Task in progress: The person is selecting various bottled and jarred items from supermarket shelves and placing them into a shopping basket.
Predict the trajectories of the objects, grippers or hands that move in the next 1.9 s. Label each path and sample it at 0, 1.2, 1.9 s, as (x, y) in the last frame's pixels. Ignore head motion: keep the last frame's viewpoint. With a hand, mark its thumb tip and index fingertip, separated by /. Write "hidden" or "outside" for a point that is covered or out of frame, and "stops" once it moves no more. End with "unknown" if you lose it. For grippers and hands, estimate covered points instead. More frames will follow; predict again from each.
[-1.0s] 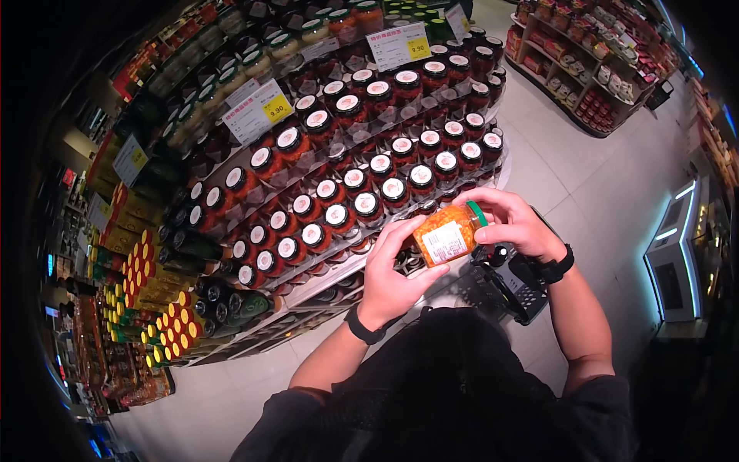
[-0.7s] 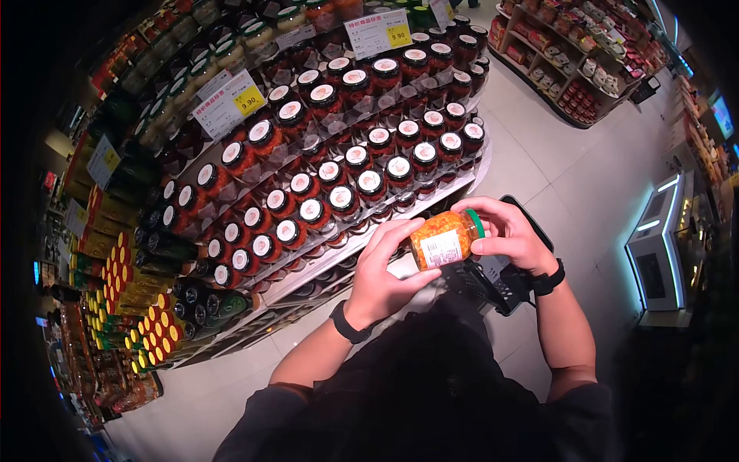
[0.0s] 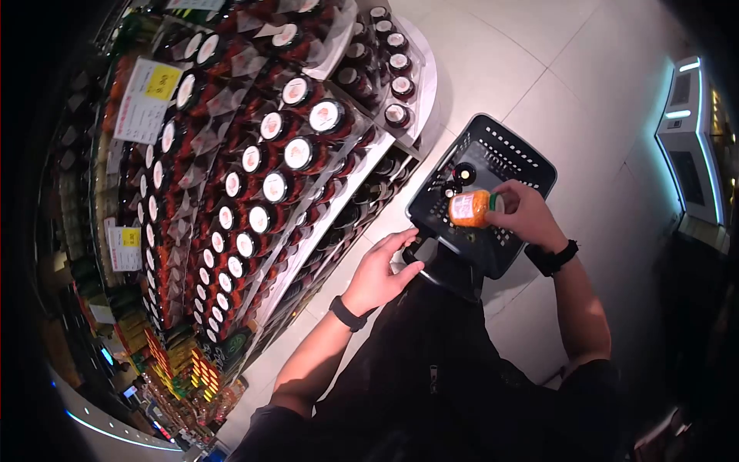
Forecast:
left hand: (421, 266)/(416, 231) (431, 258)/(438, 248) (439, 250)/(439, 231)
right hand: (490, 217)/(497, 197) (482, 202)/(490, 200) (485, 210)/(487, 208)

